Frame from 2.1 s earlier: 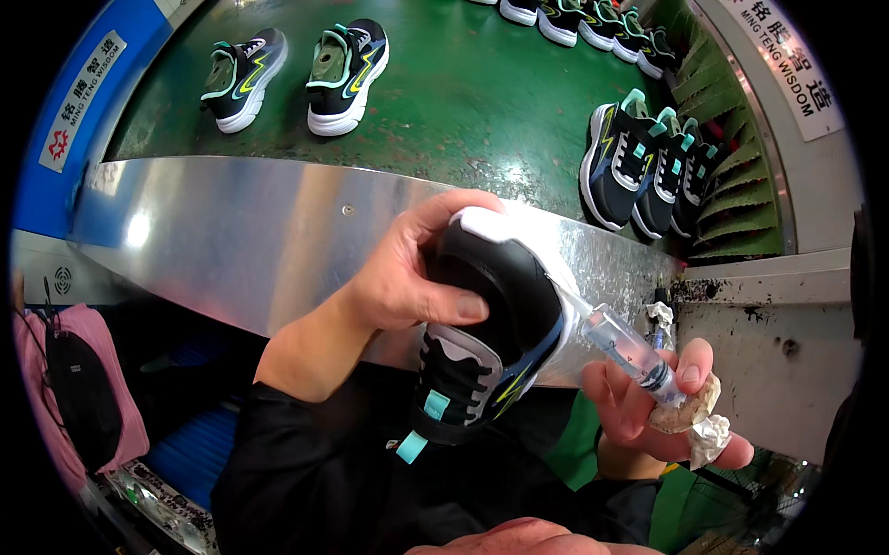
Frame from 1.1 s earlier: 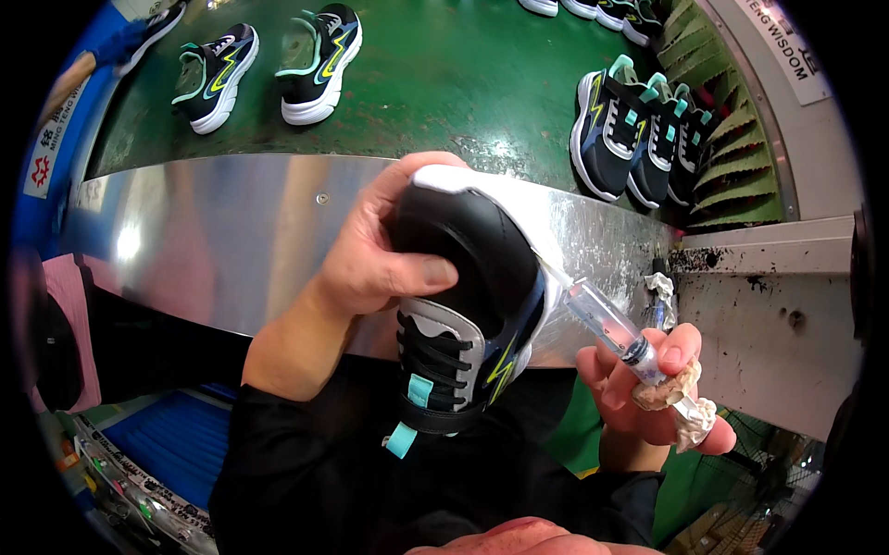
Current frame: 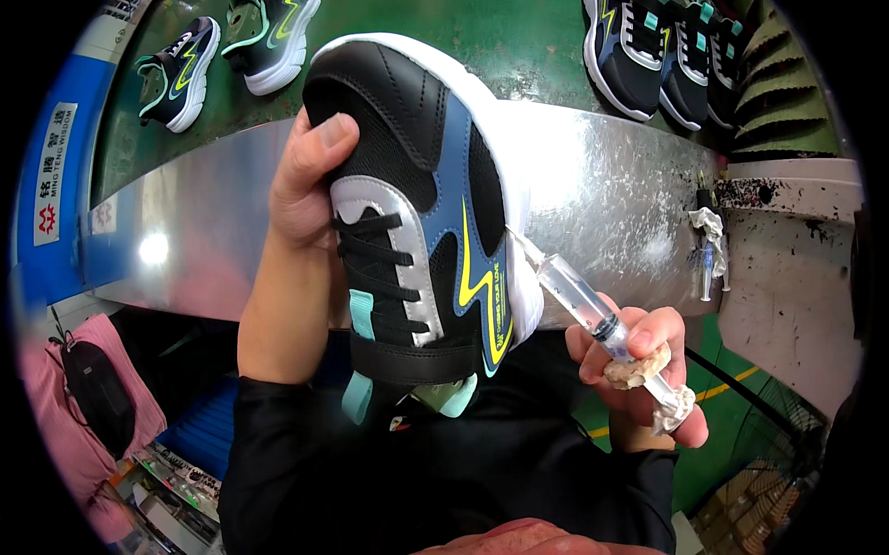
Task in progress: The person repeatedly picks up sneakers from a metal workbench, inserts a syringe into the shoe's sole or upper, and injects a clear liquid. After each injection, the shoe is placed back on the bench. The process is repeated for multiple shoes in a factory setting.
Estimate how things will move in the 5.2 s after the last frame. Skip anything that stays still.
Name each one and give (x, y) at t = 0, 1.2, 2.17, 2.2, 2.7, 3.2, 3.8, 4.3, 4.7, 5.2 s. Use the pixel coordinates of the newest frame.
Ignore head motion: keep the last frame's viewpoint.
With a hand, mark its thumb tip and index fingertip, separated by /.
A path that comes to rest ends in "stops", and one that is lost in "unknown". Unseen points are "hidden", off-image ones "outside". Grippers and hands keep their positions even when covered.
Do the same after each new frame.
clear syringe with padded plunger: (597, 319) (566, 384) (527, 352) (527, 353) (527, 360) (515, 382) (569, 455) (624, 475) (609, 464) (588, 453)
black and blue sneaker: (417, 222) (401, 234) (362, 281) (364, 282) (390, 287) (388, 295) (412, 301) (484, 308) (506, 292) (503, 275)
left hand: (322, 127)/(375, 76) (318, 81)/(341, 64) (269, 349)/(277, 299) (281, 361)/(290, 307) (368, 418)/(385, 349) (383, 424)/(421, 362) (438, 415)/(446, 404) (523, 391)/(558, 374) (554, 369)/(585, 347) (564, 358)/(596, 334)
right hand: (701, 451)/(637, 343) (634, 483)/(581, 408) (545, 471)/(534, 377) (543, 471)/(534, 376) (546, 485)/(538, 388) (545, 508)/(526, 414) outside/(580, 486) outside/(618, 511) (558, 542)/(586, 491) (539, 498)/(563, 472)

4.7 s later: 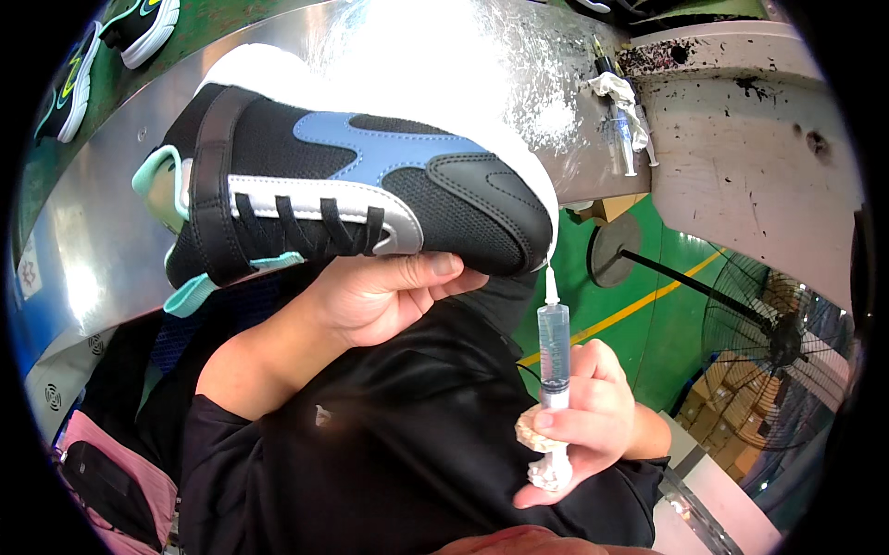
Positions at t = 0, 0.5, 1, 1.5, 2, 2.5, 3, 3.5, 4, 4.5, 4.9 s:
clear syringe with padded plunger: (554, 377) (524, 368) (568, 268) (549, 228) (418, 232) (388, 229) (577, 103) (560, 109) (545, 117) (549, 116) (537, 118)
black and blue sneaker: (354, 180) (341, 161) (307, 221) (325, 233) (325, 232) (328, 232) (325, 232) (267, 209) outside outside outside
black and blue sneaker: (142, 28) (142, 28) (142, 28) (142, 28) (142, 28) (142, 28) (142, 28) (142, 28) (142, 28) (142, 28) outside
left hand: (441, 264)/(475, 229) (444, 243)/(489, 211) (393, 320)/(431, 285) (404, 339)/(437, 322) (387, 330)/(423, 310) (384, 333)/(421, 311) (388, 347)/(426, 320) (323, 357)/(352, 298) outside outside unknown
right hand: (520, 489)/(531, 417) (480, 436)/(496, 398) (520, 380)/(570, 275) (658, 402)/(576, 234) (687, 414)/(431, 240) (654, 436)/(398, 233) (724, 426)/(621, 82) (524, 212)/(566, 109) (493, 196)/(549, 110) (494, 212)/(544, 121) (488, 212)/(537, 123)

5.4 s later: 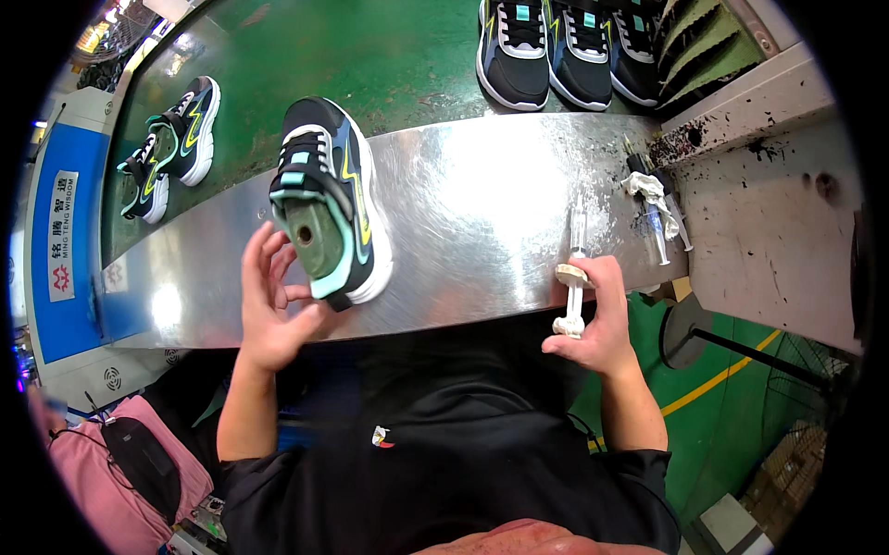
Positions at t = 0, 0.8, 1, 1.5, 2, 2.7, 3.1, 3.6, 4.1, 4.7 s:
clear syringe with padded plunger: (576, 257) (572, 289) (534, 279) (405, 276) (392, 285) (474, 276) (468, 278) (484, 295) (488, 303) (492, 355)
black and blue sneaker: (331, 201) (338, 235) (309, 261) (278, 283) (279, 278) (303, 258) (301, 246) (316, 242) (331, 237) (357, 252)
left hand: (318, 297)/(267, 222) (286, 166)/(307, 123) (285, 226)/(295, 146) (288, 298)/(300, 180) (281, 287)/(294, 171) (274, 236)/(284, 154) (261, 221)/(286, 155) (254, 201)/(284, 150) (283, 177)/(300, 135) (275, 154)/(285, 153)
right hand: (539, 347)/(575, 262) (639, 451)/(590, 286) (727, 458)/(569, 295) outside/(395, 307) outside/(401, 294) (671, 446)/(496, 298) (645, 433)/(490, 297) (625, 418)/(511, 313) (606, 422)/(511, 319) (597, 461)/(503, 370)

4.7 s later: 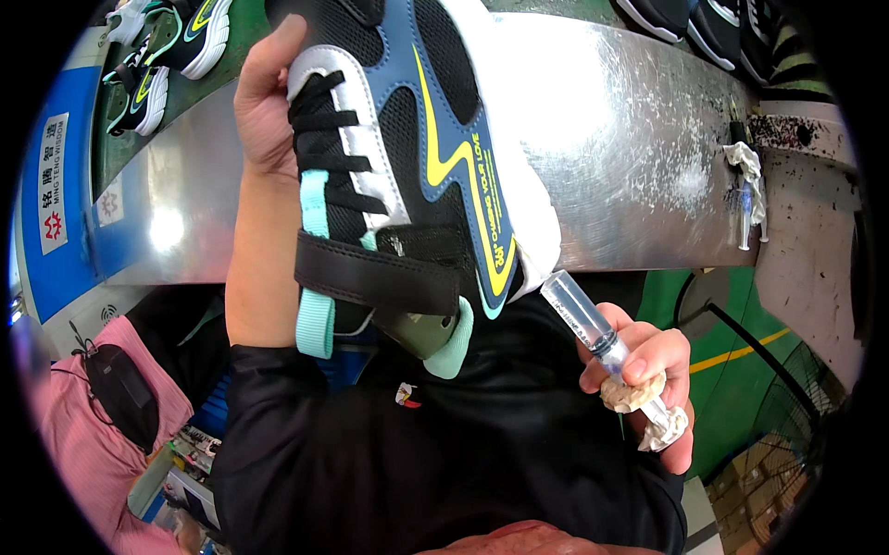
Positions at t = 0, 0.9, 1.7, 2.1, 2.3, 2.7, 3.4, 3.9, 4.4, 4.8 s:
clear syringe with padded plunger: (600, 340) (577, 333) (541, 304) (544, 304) (541, 310) (535, 334) (544, 400) (640, 463) (649, 440) (623, 427)
black and blue sneaker: (414, 166) (390, 179) (369, 225) (400, 241) (402, 236) (399, 238) (391, 253) (477, 253) (526, 244) (536, 225)
left hand: (291, 25)/(308, 22) (234, 87)/(267, 76) (260, 302)/(276, 249) (351, 370)/(369, 287) (360, 374)/(377, 290) (382, 383)/(411, 294) (412, 385)/(465, 332) (515, 365)/(552, 343) (581, 324)/(618, 295) (593, 315)/(626, 274)
right hand: (684, 480)/(623, 371) (635, 461)/(593, 364) (560, 445)/(547, 337) (558, 447)/(549, 335) (557, 455)/(546, 348) (555, 470)/(542, 374) (591, 538)/(560, 440) outside/(633, 502) (584, 543)/(622, 476) (556, 485)/(594, 451)

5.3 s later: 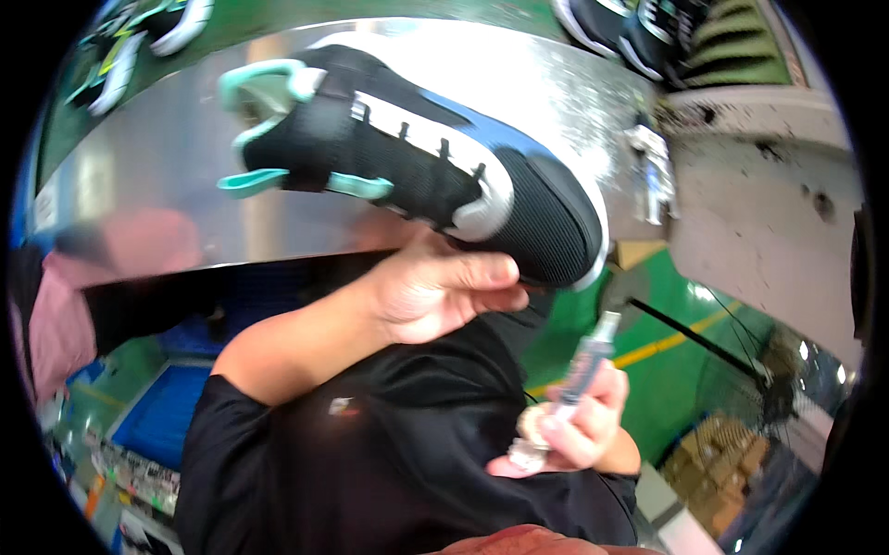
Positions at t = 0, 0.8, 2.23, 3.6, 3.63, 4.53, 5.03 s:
clear syringe with padded plunger: (572, 391) (579, 163) (593, 205) (636, 165) (632, 162) (592, 161) (566, 191)
black and blue sneaker: (424, 166) outside outside stops
black and blue sneaker: (174, 21) (174, 21) (284, 89) (336, 147) (335, 148) (330, 134) (313, 113)
left hand: (497, 269)/(523, 231) outside (194, 160)/(176, 92) (274, 154)/(319, 8) (277, 161)/(321, 10) (268, 129)/outside (254, 80)/outside
right hand: (501, 443)/(545, 410) (520, 218)/(579, 163) (554, 299)/(590, 210) unknown

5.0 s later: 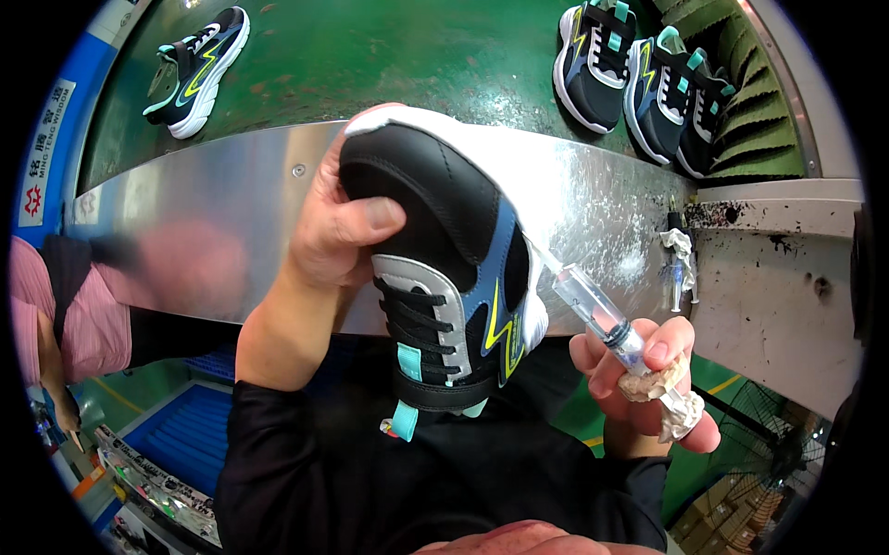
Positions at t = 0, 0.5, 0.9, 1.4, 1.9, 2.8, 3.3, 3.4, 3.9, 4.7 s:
clear syringe with padded plunger: (611, 329) (593, 339) (580, 368) (569, 386) (556, 376) (527, 363) (523, 392) (525, 401) (587, 464) (603, 445)
black and blue sneaker: (444, 264) (451, 254) (448, 252) (418, 264) (371, 268) (400, 307) (403, 301) (400, 304) (452, 322) (523, 298)
left hand: (386, 217)/(413, 115) (369, 170)/(429, 131) (358, 138)/(420, 119) (352, 109)/(371, 111) (263, 164)/(301, 164) (369, 419)/(384, 352) (398, 421)/(426, 365) (401, 423)/(432, 372) (469, 416)/(506, 399) (568, 363)/(588, 339)
right hand: (720, 450)/(652, 361) (688, 439)/(627, 358) (670, 458)/(602, 383) (640, 468)/(589, 402) (611, 466)/(568, 395) (541, 472)/(534, 388) (552, 503)/(532, 417) (563, 510)/(536, 426) outside/(593, 498) (552, 511)/(582, 466)

